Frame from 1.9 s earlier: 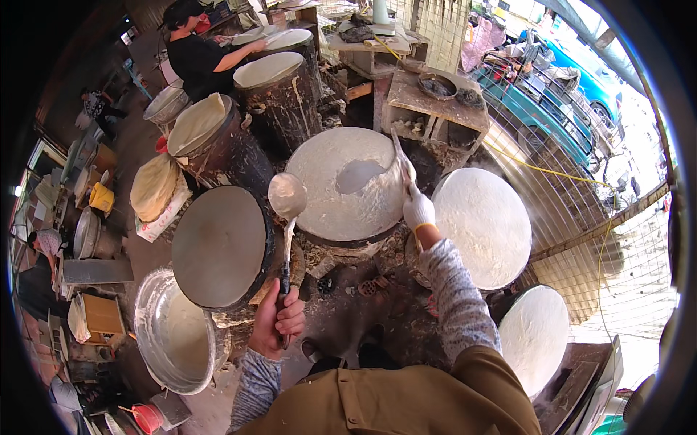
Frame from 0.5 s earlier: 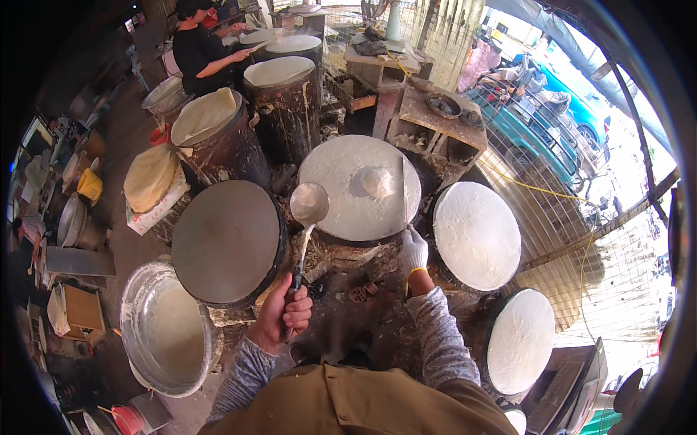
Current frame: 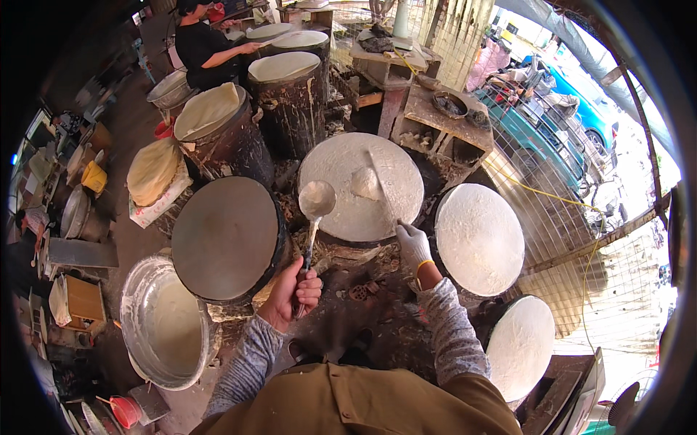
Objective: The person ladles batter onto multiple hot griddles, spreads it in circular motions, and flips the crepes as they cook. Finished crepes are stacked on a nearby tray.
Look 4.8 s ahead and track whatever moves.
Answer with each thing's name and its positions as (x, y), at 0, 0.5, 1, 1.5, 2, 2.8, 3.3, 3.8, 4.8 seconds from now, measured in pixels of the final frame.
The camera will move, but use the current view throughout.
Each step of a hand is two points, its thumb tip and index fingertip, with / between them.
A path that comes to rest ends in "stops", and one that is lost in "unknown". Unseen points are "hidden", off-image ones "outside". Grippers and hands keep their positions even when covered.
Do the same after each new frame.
metal ladle with black handle: (311, 233) (337, 214) (258, 162) (143, 287) (174, 331) (191, 350) (196, 350) (199, 342) (192, 341)
long flat batter spreader: (387, 198) (368, 221) (385, 212) (382, 187) (393, 204) (388, 205) (373, 199) (419, 257) (358, 266)
left hand: (302, 257)/(305, 278) (343, 225)/(356, 243) (242, 198)/(244, 215) (145, 302)/(148, 311) (177, 338)/(175, 343) (192, 347)/(196, 353) (213, 351)/(208, 353) (206, 347)/(211, 354) (209, 349)/(212, 358)
right hand: (399, 226)/(398, 222) (373, 269)/(374, 265) (398, 254)/(403, 236) (397, 219)/(401, 211) (412, 246)/(413, 228) (402, 246)/(408, 233) (394, 236)/(397, 229) (382, 281)/(378, 291) (362, 258)/(355, 262)

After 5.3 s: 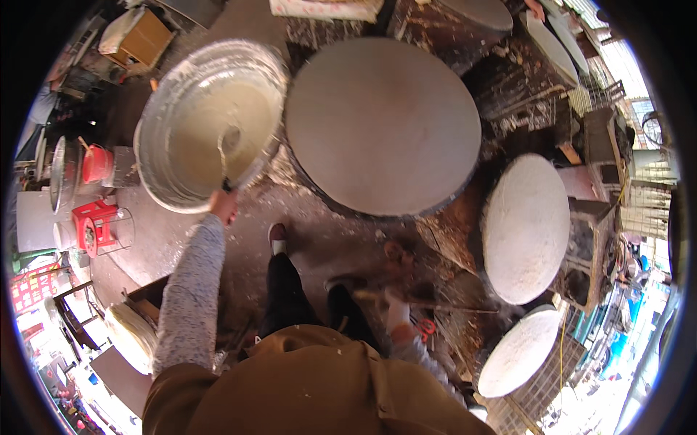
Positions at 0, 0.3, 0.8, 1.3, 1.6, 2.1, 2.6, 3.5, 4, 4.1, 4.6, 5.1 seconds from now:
metal ladle with black handle: (223, 165) (231, 165) (200, 183) (202, 153) (215, 150) (80, 84) (117, 127) (422, 106) (416, 62) (390, 3) (183, 18) (148, 67)
long flat batter spreader: (436, 306) (352, 212) (258, 146) (251, 139) (232, 165) (131, 87) (195, 119) (447, 191) (441, 173) (451, 169) (442, 169) (423, 133)
left hand: (236, 188)/(232, 201) (247, 190)/(241, 200) (206, 192)/(206, 204) (207, 163)/(210, 178) (217, 160)/(213, 166) (69, 136)/(79, 152) (107, 148)/(102, 160) (382, 122)/(359, 153) (367, 105)/(346, 105) (339, 67)/(326, 69) (156, 87)/(153, 115) (140, 106)/(135, 124)
right hand: (387, 293)/(385, 291) (337, 276)/(353, 277) (279, 168)/(286, 167) (264, 157)/(275, 162) (239, 177)/(248, 182) (152, 126)/(160, 113) (227, 162)/(225, 139) (403, 257)/(411, 236) (397, 238)/(424, 226) (414, 222)/(436, 210) (406, 219)/(419, 207) (404, 177)/(417, 165)

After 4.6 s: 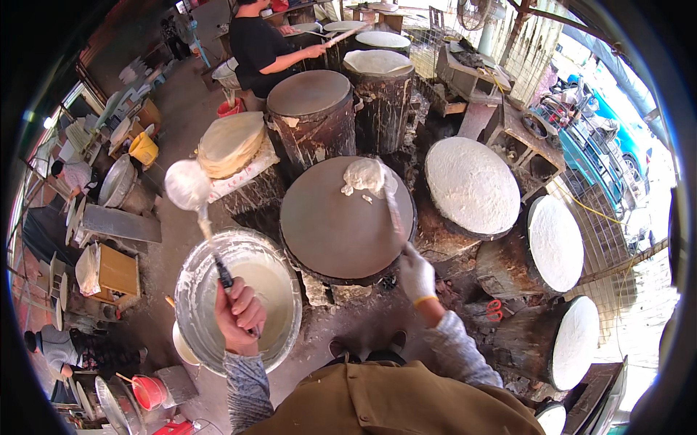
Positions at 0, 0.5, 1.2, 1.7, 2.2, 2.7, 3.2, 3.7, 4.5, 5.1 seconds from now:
metal ladle with black handle: (207, 233) (190, 276) (214, 278) (228, 297) (233, 308) (269, 304) (254, 293) (221, 317) (229, 313) (247, 306)
long flat batter spreader: (394, 212) (368, 205) (381, 188) (357, 199) (352, 225) (364, 234) (357, 226) (358, 276) (350, 282) (400, 240)
left hand: (218, 281)/(232, 295) (201, 304)/(209, 316) (223, 307)/(229, 319) (236, 323)/(243, 333) (244, 334)/(252, 345) (277, 326)/(293, 339) (259, 319)/(276, 334) (226, 337)/(238, 351) (233, 336)/(243, 350) (251, 329)/(260, 342)
right hand: (403, 253)/(404, 242) (382, 235)/(382, 224) (403, 217)/(399, 209) (389, 211)/(387, 207) (401, 224)/(399, 228) (417, 225)/(414, 228) (401, 265)/(397, 268) (355, 313)/(355, 313) (364, 323)/(364, 326) (422, 278)/(422, 279)

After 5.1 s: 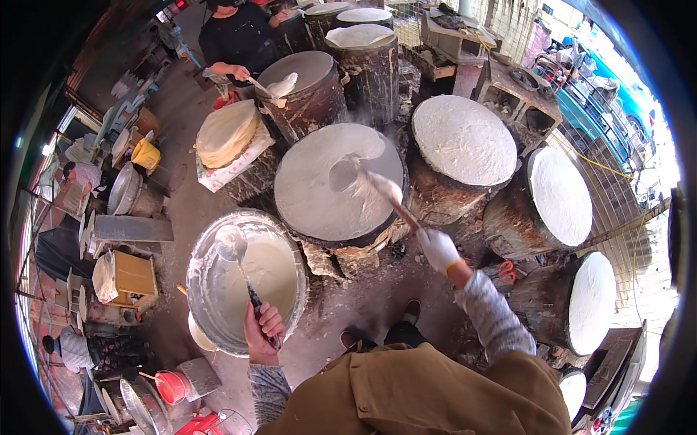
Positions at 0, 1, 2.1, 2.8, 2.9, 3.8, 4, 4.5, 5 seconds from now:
metal ladle with black handle: (245, 277) (261, 251) (294, 234) (321, 218) (296, 211) (255, 310) (265, 313) (268, 317) (272, 312)
long flat batter spreader: (392, 200) (386, 177) (377, 174) (339, 213) (365, 204) (327, 217) (333, 240) (364, 270) (352, 196)
left hand: (251, 300)/(260, 312) (263, 282)/(275, 297) (290, 264)/(298, 284) (333, 220)/(334, 229) (295, 224)/(288, 237) (254, 317)/(264, 327) (264, 319)/(272, 330) (268, 319)/(274, 330) (276, 315)/(280, 326)
right hand: (419, 236)/(420, 238) (404, 206)/(402, 196) (393, 203)/(392, 199) (373, 254)/(363, 249) (391, 245)/(383, 238) (356, 250)/(358, 239) (360, 265)/(361, 253) (387, 312)/(391, 301) (369, 225)/(370, 218)

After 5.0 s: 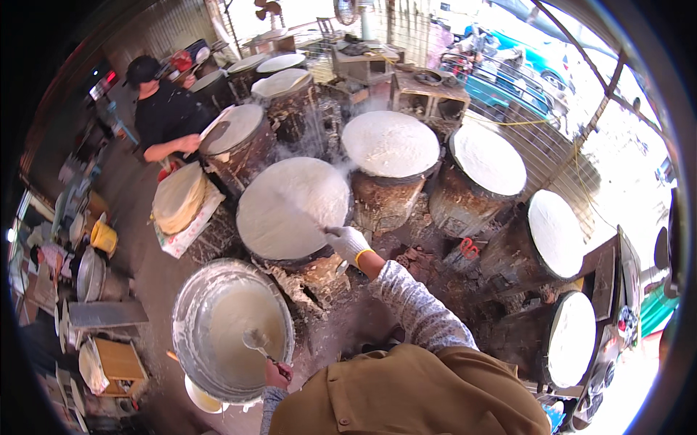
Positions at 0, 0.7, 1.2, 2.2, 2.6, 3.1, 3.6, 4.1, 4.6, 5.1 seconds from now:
long flat batter spreader: (307, 215) (397, 188) (379, 158) (420, 164) (407, 162) (424, 153) (411, 155) (408, 168) (401, 158) (392, 167)
right hand: (329, 234)/(328, 230) (413, 228)/(413, 218) (396, 183)/(394, 179) (435, 192)/(430, 187) (426, 192)/(421, 188) (437, 178)/(433, 175) (427, 179)/(422, 175) (431, 196)/(424, 192) (422, 184)/(415, 180) (418, 189)/(413, 193)

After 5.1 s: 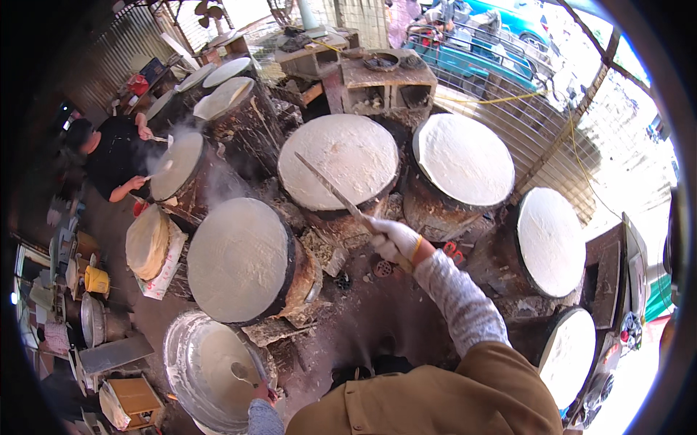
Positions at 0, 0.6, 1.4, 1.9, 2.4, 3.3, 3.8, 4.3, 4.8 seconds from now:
metal ladle with black handle: (249, 382) (248, 391) (248, 399) (245, 398) (249, 406) (257, 388) (257, 390) hidden hidden
long flat batter spreader: (338, 196) (202, 376) (230, 432) (227, 434) outside (387, 175) (381, 166) (378, 197) (380, 186)
left hand: (260, 378)/(264, 384) (260, 402)/(272, 407) (271, 416)/(271, 412) (271, 419)/(269, 412) (259, 423)/(262, 426) (263, 384)/(269, 390) (263, 383)/(266, 391) unknown
right hand: (374, 219)/(368, 225) (236, 390)/(228, 383) (230, 432)/(230, 432) outside outside (403, 218)/(404, 207) (401, 199)/(400, 190) (404, 239)/(403, 228) (406, 223)/(404, 214)

